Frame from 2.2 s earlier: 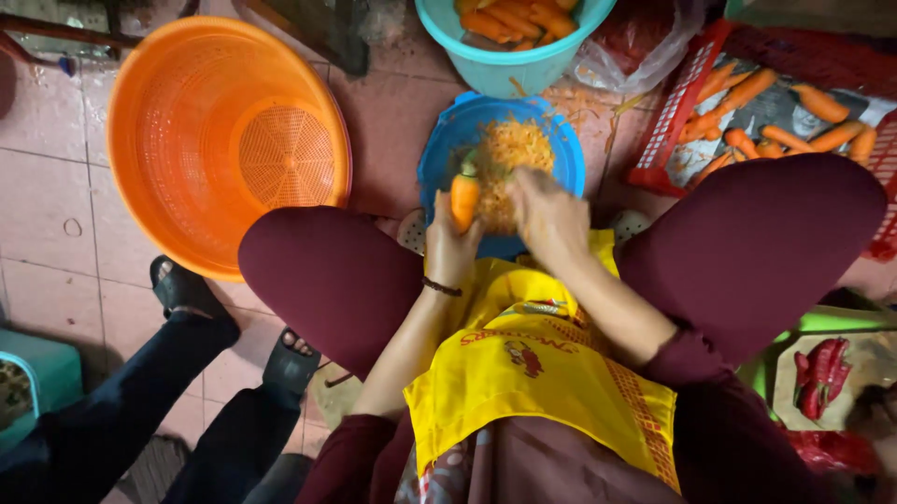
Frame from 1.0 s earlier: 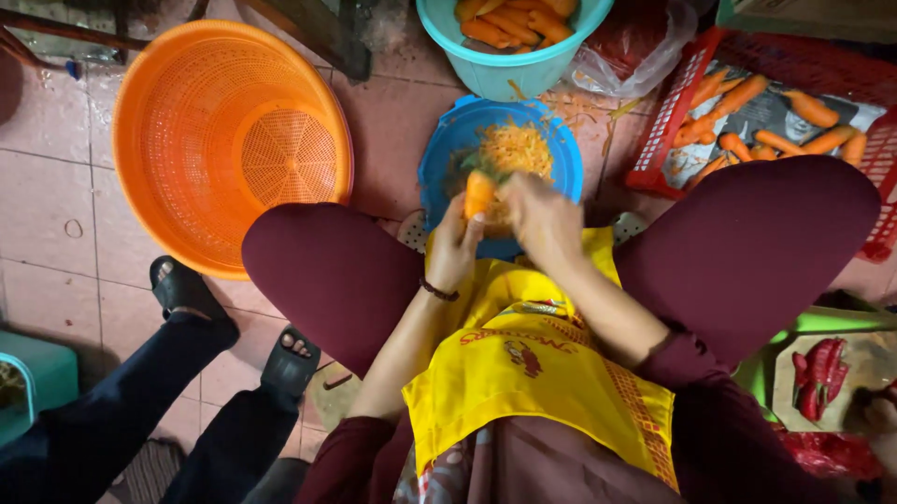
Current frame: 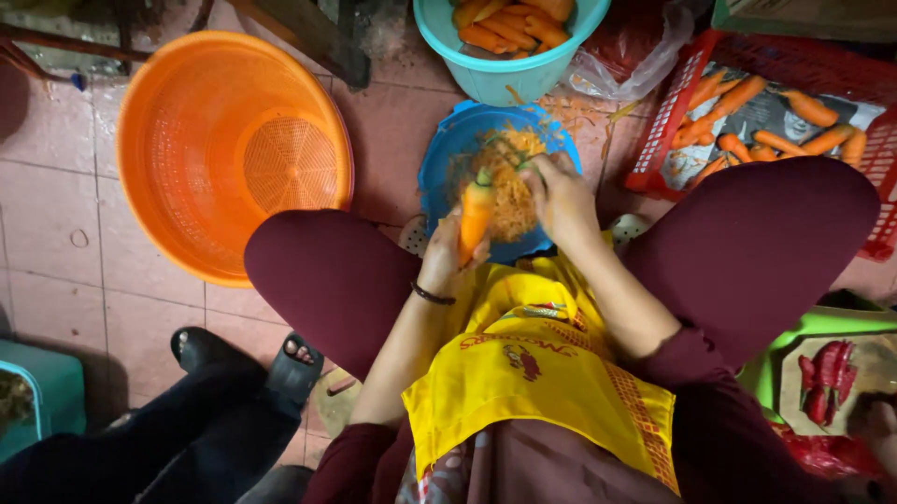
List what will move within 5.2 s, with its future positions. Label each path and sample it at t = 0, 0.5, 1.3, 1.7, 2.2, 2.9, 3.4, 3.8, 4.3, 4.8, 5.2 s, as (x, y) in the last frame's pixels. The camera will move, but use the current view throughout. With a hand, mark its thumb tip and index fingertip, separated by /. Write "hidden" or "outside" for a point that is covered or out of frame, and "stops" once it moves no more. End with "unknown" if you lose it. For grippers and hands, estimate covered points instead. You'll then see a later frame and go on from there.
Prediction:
thick orange carrot: (475, 218) (490, 245) (470, 29) stops
tapered orange carrot: hidden hidden hidden hidden (696, 104) (472, 193) (446, 198) (469, 200) (457, 197) (462, 193) (465, 197)
green vegetable peeler: (516, 160) (494, 189) (743, 97) (692, 121) (694, 125) (491, 181) (502, 184) (501, 170) (480, 197) (494, 169) (503, 181)
left hand: (454, 209)/(480, 207) (485, 216)/(499, 223) (496, 233)/(483, 204) (491, 236)/(484, 210) (493, 234)/(487, 204) (469, 205)/(469, 185) (429, 190)/(440, 180) (454, 200)/(462, 188) (440, 199)/(456, 187) (444, 200)/(453, 188) (447, 202)/(456, 190)
right hand: (518, 180)/(525, 176) (486, 226)/(500, 197) (726, 99)/(730, 94) (683, 122)/(690, 137) (688, 116)/(702, 117) (480, 204)/(490, 196) (489, 204)/(506, 210) (507, 187)/(511, 177) (487, 207)/(492, 199) (500, 191)/(504, 184) (496, 195)/(504, 192)

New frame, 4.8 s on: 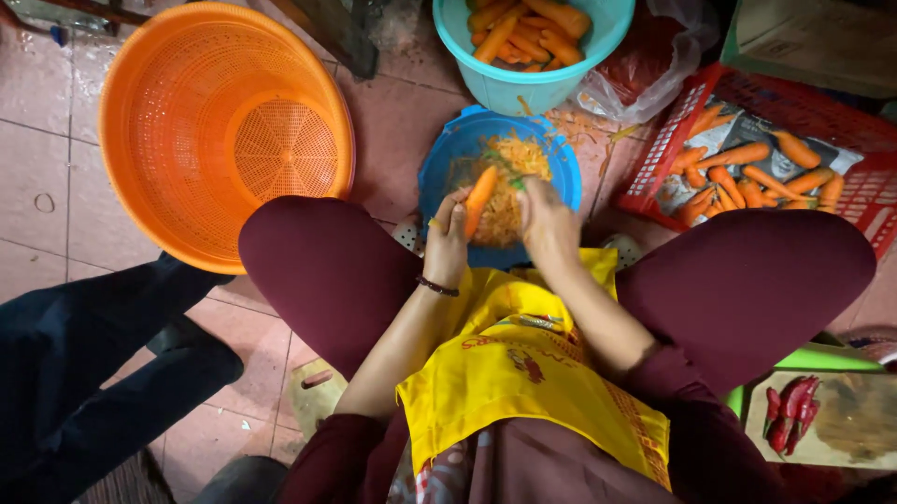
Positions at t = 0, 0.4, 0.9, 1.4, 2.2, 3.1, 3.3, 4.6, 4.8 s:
green vegetable peeler: (513, 179) (521, 192) (513, 190) (499, 208) (542, 176) (536, 182) (495, 200) (544, 171) (506, 203)
left hand: (460, 206)/(469, 194) (462, 208)/(471, 197) (469, 211)/(473, 201) (474, 214)/(484, 209) (480, 220)/(475, 201) (470, 215)/(482, 202) (470, 213)/(479, 197) (466, 208)/(475, 199) (465, 210)/(471, 203)
right hand: (518, 201)/(521, 195) (513, 205)/(521, 202) (520, 203)/(523, 196) (513, 215)/(518, 207) (534, 201)/(544, 203) (536, 195)/(546, 197) (511, 213)/(522, 213) (535, 198)/(546, 207) (511, 207)/(526, 214)

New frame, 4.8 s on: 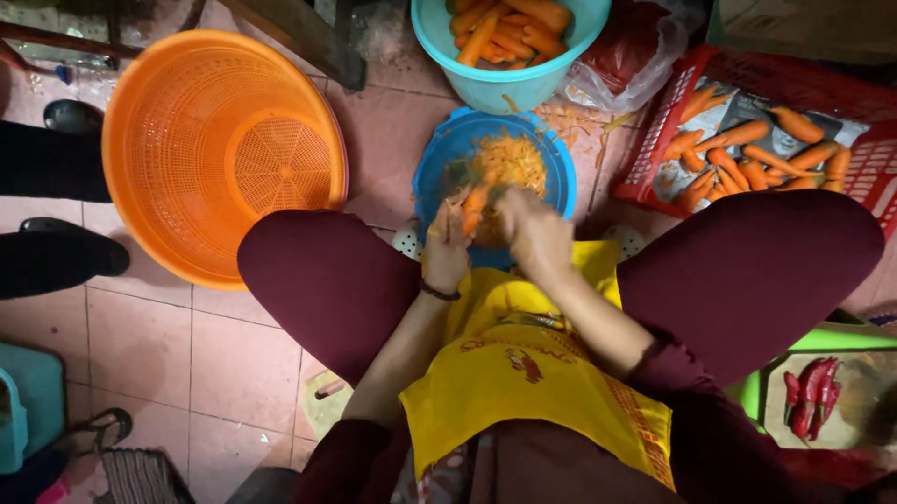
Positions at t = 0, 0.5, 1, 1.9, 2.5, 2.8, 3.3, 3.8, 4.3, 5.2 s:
green vegetable peeler: (492, 199) (485, 203) (522, 177) (506, 187) (514, 168) (525, 166) (483, 201) (492, 192) (509, 182) (486, 201)
left hand: (451, 208)/(458, 201) (446, 209)/(470, 210) (459, 213)/(465, 208) (468, 214)/(475, 211) (445, 222)/(472, 219) (464, 222)/(469, 237) (465, 229)/(466, 217) (470, 219)/(462, 194) (456, 211)/(466, 203) (452, 211)/(461, 202)
right hand: (497, 202)/(513, 208) (493, 212)/(508, 221) (515, 197)/(523, 197) (494, 207)/(518, 183) (510, 193)/(521, 191) (517, 181)/(525, 178) (498, 212)/(506, 208) (499, 204)/(509, 199) (508, 196)/(514, 192) (500, 209)/(508, 206)

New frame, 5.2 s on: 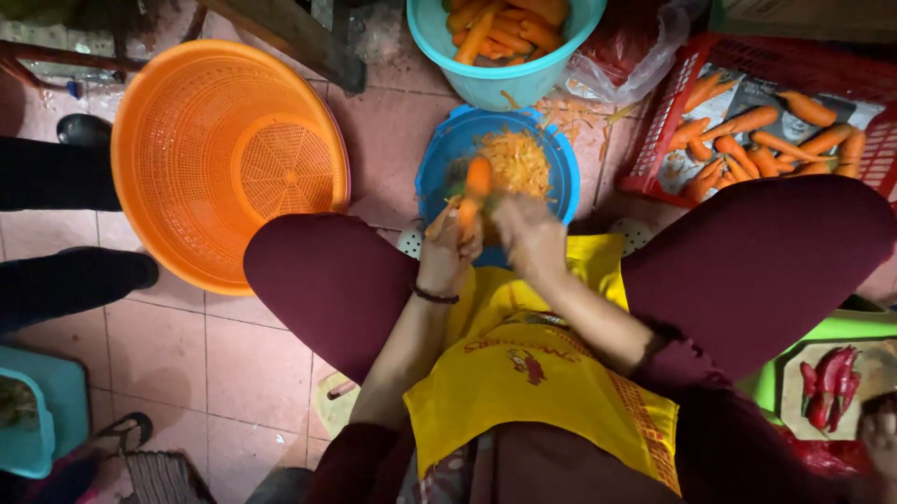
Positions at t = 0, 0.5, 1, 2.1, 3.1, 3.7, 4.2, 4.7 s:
tapered orange carrot: (474, 189) (484, 206) (466, 193) (476, 196) (466, 193) (470, 190) (470, 201) (467, 202)
green vegetable peeler: (484, 200) (528, 160) (471, 203) (511, 179) (480, 197) (467, 208) (496, 191) (502, 170)
left hand: (451, 211)/(459, 202) (461, 217)/(477, 210) (465, 215)/(465, 200) (466, 222)/(465, 200) (449, 212)/(466, 202) (452, 209)/(466, 204) (457, 217)/(464, 207) (437, 220)/(458, 227)
right hand: (497, 208)/(507, 204) (521, 174)/(522, 166) (488, 215)/(495, 211) (500, 190)/(521, 197) (488, 203)/(501, 209) (483, 215)/(494, 214) (497, 198)/(506, 197) (500, 191)/(507, 191)

